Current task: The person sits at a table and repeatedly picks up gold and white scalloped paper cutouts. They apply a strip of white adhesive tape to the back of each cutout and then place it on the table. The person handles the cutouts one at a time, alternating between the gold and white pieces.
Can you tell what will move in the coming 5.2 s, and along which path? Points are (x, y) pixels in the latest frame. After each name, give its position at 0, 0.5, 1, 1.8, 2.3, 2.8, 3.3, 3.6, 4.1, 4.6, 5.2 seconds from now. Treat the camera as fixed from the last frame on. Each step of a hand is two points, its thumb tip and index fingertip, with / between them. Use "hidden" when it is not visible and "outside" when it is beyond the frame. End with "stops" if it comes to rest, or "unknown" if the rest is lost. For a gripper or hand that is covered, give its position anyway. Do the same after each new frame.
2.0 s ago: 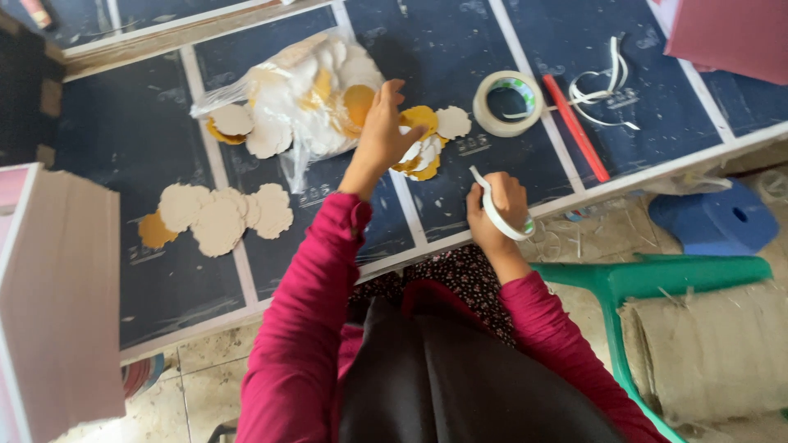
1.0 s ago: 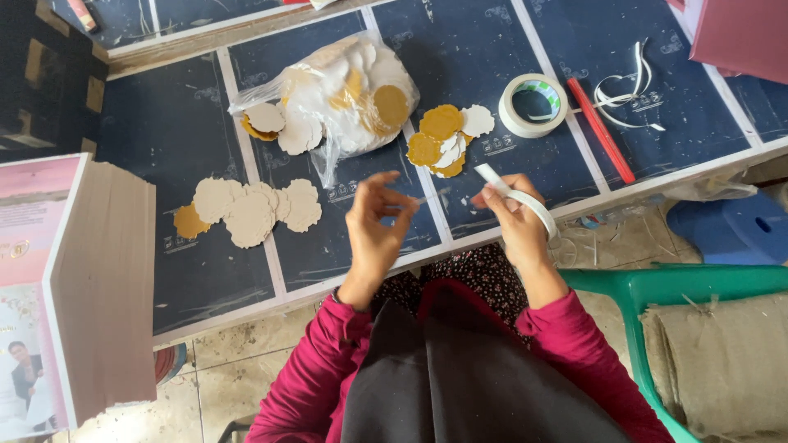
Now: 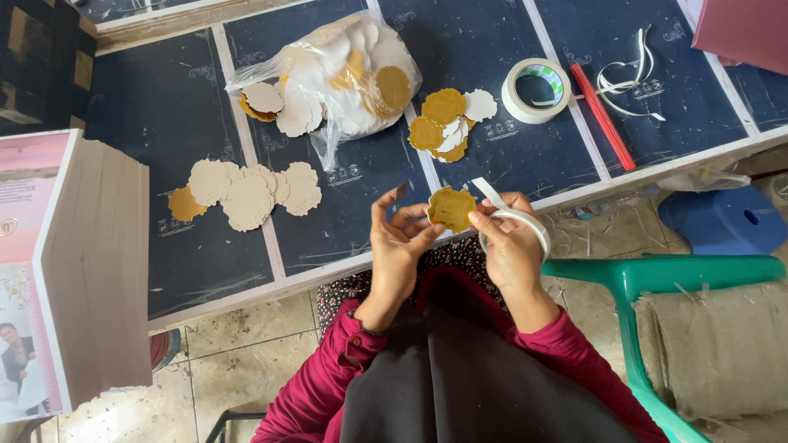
thin white tape roll: (517, 231) (504, 239) (493, 245) (514, 244) (585, 211) (473, 230) (476, 217) (473, 220) (461, 230) (466, 229) (476, 230)
gold and white scalloped cutout: (451, 209) (440, 227) (447, 233) (433, 220) (399, 214) (400, 229) (396, 232) (399, 232) (398, 232) (403, 231) (402, 227)
gold and white scalloped cutout: (458, 215) (453, 228) (454, 234) (458, 208) (501, 149) stops
left hand: (442, 228)/(401, 192) (435, 237)/(415, 204) (443, 244)/(436, 212) (426, 225)/(395, 201) (386, 220)/(373, 196) (382, 236)/(378, 203) (391, 254)/(382, 198) (400, 256)/(390, 204) (388, 242)/(378, 199) (396, 244)/(380, 195) (398, 248)/(405, 224)
right hand: (473, 215)/(490, 202) (465, 227)/(475, 214) (465, 230)/(466, 218) (479, 217)/(484, 214) (546, 172)/(549, 185) (420, 230)/(423, 244) (427, 209)/(426, 227) (419, 217)/(422, 235) (409, 228)/(418, 241) (417, 228)/(432, 232) (418, 232)/(438, 234)

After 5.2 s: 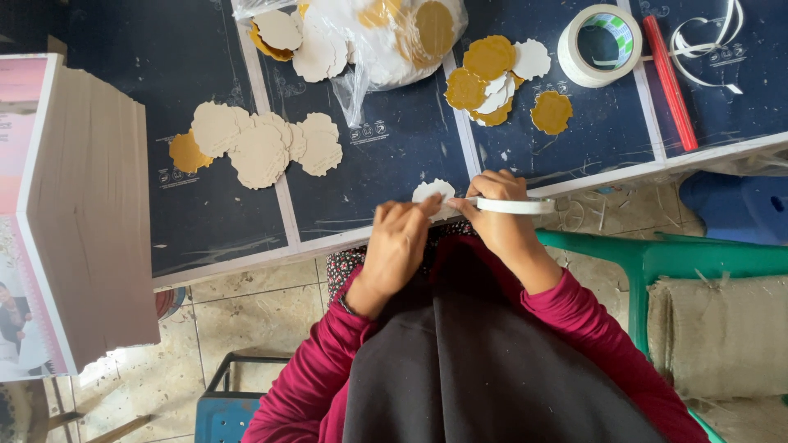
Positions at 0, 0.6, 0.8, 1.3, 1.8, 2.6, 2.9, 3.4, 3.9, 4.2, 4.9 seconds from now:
thin white tape roll: (515, 207) (518, 228) (549, 224) (597, 129) (583, 180) (522, 210) (512, 205) (514, 203) (525, 199) (528, 218) (553, 161)
gold and white scalloped cutout: (435, 198) (434, 198) (435, 196) (432, 191) (272, 134) stops
gold and white scalloped cutout: (552, 112) (552, 112) (552, 112) (555, 115) (514, 167) (447, 203) (443, 204) (446, 203) (451, 202) stops
left hand: (428, 220)/(439, 195) (437, 226)/(450, 202) (437, 222)/(451, 199) (430, 212)/(445, 194) (298, 146)/(285, 119) (438, 193)/(439, 163) (425, 199)/(435, 168) (436, 222)/(435, 160) (441, 221)/(452, 181) (451, 235)/(460, 205) (452, 215)/(466, 201)
right hand: (449, 203)/(471, 207) (467, 191)/(480, 206) (505, 178)/(509, 197) (545, 123)/(574, 109) (536, 161)/(561, 157) (457, 205)/(463, 222) (450, 202)/(459, 218) (455, 205)/(474, 203) (459, 203)/(483, 205) (474, 194)/(480, 188) (507, 139)/(519, 130)

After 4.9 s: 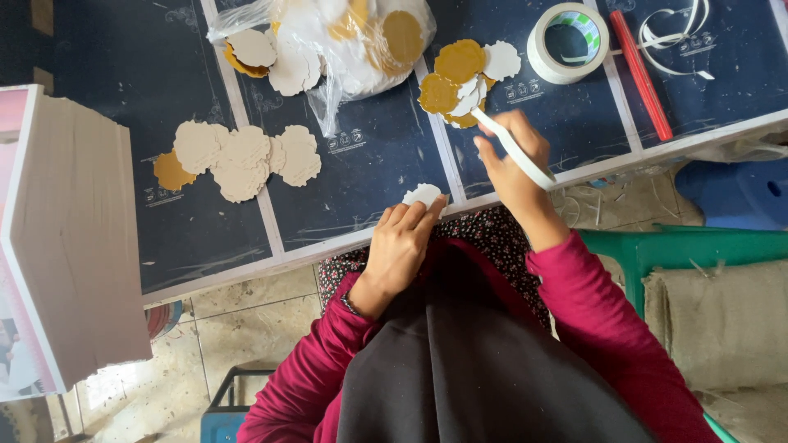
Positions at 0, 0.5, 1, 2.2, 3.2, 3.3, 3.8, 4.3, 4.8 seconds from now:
thin white tape roll: (523, 158) (498, 81) (531, 60) (483, 135) (507, 191) (524, 191) (487, 204) (473, 202) (492, 189)
gold and white scalloped cutout: (424, 199) (232, 152) stops
gold and white scalloped cutout: hidden hidden hidden (359, 115) (419, 185) (407, 185) (412, 206) stops
gold scalloped cutout: hidden hidden hidden (430, 118) (496, 116) stops
left hand: (429, 216)/(441, 201) (240, 175)/(225, 154) (247, 188)/(229, 166) (352, 126)/(310, 103) (403, 198)/(364, 157) (389, 195)/(375, 157) (406, 227)/(397, 177) (403, 219)/(388, 171) (403, 220)/(389, 166)
right hand: (478, 138)/(488, 129) (452, 80)/(457, 51) (477, 62)/(494, 45) (434, 122)/(450, 119) (447, 184)/(462, 181) (464, 175)/(472, 177) (428, 208)/(433, 223) (419, 203)/(428, 217) (435, 201)/(453, 208)

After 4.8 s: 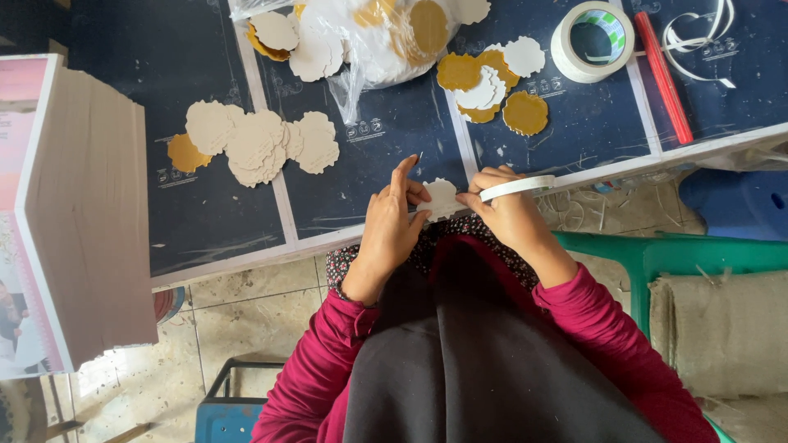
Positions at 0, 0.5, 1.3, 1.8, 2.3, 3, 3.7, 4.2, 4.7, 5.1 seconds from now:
thin white tape roll: (517, 187) (515, 201) (573, 154) (572, 130) (573, 140) (568, 144) (551, 179) (519, 204) (537, 207) (593, 164)
gold and white scalloped cutout: (438, 199) (436, 198) (435, 195) (261, 126) (247, 144) stops
gold and white scalloped cutout: (458, 71) (458, 71) (458, 71) (458, 71) (458, 71) (460, 73) (484, 181) (480, 212) (462, 206) (452, 196)
gold scalloped cutout: hidden hidden hidden hidden hidden hidden (474, 171) (484, 208) (466, 204) (510, 141)
left hand: (425, 215)/(415, 159) (442, 234)/(451, 206) (442, 218)/(456, 204) (249, 143)/(247, 117) (386, 115)/(392, 84) (442, 81)/(463, 32) (473, 184)/(455, 142) (470, 215)/(450, 162) (455, 206)/(431, 167) (444, 197)/(419, 164)
right hand: (458, 197)/(475, 204) (456, 194)/(471, 204) (526, 136)/(545, 134) (517, 133)/(546, 114) (533, 117)/(553, 111) (517, 128)/(547, 115) (509, 175)/(524, 166) (507, 202)/(490, 184) (486, 201)/(499, 193) (538, 143)/(548, 146)

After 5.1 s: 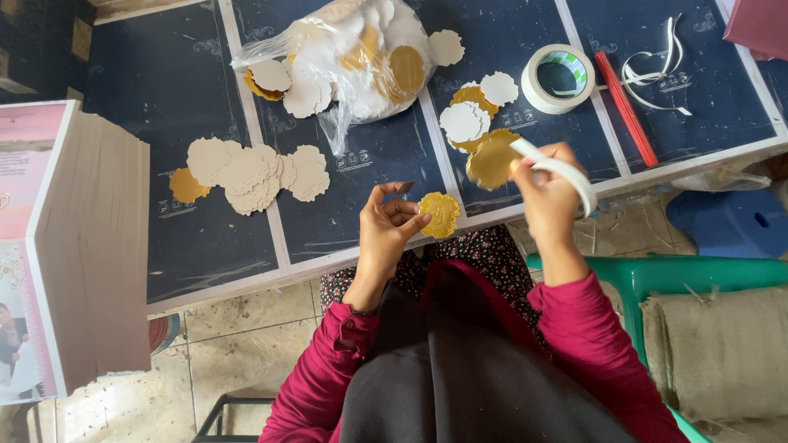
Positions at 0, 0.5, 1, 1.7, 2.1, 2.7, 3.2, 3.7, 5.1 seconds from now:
thin white tape roll: (566, 182) (580, 216) (538, 221) (477, 234) (482, 235) (496, 222) (499, 237) (547, 183) (555, 180)
gold and white scalloped cutout: (438, 215) (425, 206) (422, 220) (414, 222) (422, 220) (422, 217) (420, 216) (421, 216) (252, 170)
gold scalloped cutout: (491, 164) (504, 147) stops
left hand: (431, 216)/(407, 187) (410, 209)/(386, 177) (428, 243)/(425, 213) (403, 227)/(404, 188) (411, 233)/(407, 187) (417, 240)/(425, 215) (423, 249)/(435, 224) (425, 235)/(434, 224) (361, 196)/(351, 167)
right hand: (516, 165)/(525, 167) (532, 178)/(530, 191) (483, 205)/(480, 219) (420, 222)/(431, 237) (432, 223)/(449, 229) (438, 222)/(456, 226) (450, 212)/(464, 222) (501, 168)/(523, 147) (498, 163)/(515, 160)

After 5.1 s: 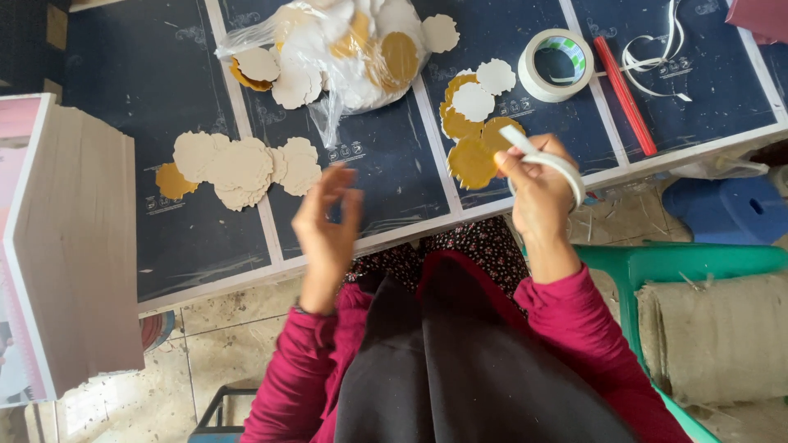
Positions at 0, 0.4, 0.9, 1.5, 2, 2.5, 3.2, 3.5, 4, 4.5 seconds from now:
thin white tape roll: (554, 172) (531, 220) (509, 218) (572, 185) (510, 221) (526, 220) (480, 224) (476, 222) (497, 213) (503, 220)
gold and white scalloped cutout: (472, 162) (450, 209) (451, 218) (443, 210) (445, 203) (424, 222) (420, 217) stops
gold scalloped cutout: (477, 161) (456, 209) (459, 218) (508, 140) stops
left hand: (355, 191)/(345, 161) (464, 236)/(440, 170) (471, 248)/(433, 173) (443, 236)/(437, 168) (434, 219)/(396, 174) (426, 240)/(419, 199) (412, 229)/(398, 182) (413, 231)/(386, 173) (412, 233)/(395, 179) (437, 256)/(438, 218)
right hand: (496, 155)/(513, 152) (467, 200)/(485, 202) (474, 206)/(481, 206) (518, 158)/(530, 156) (458, 206)/(478, 201) (469, 207)/(468, 224) (424, 217)/(435, 232) (425, 223)/(445, 227) (437, 218)/(458, 220) (448, 205)/(462, 208)

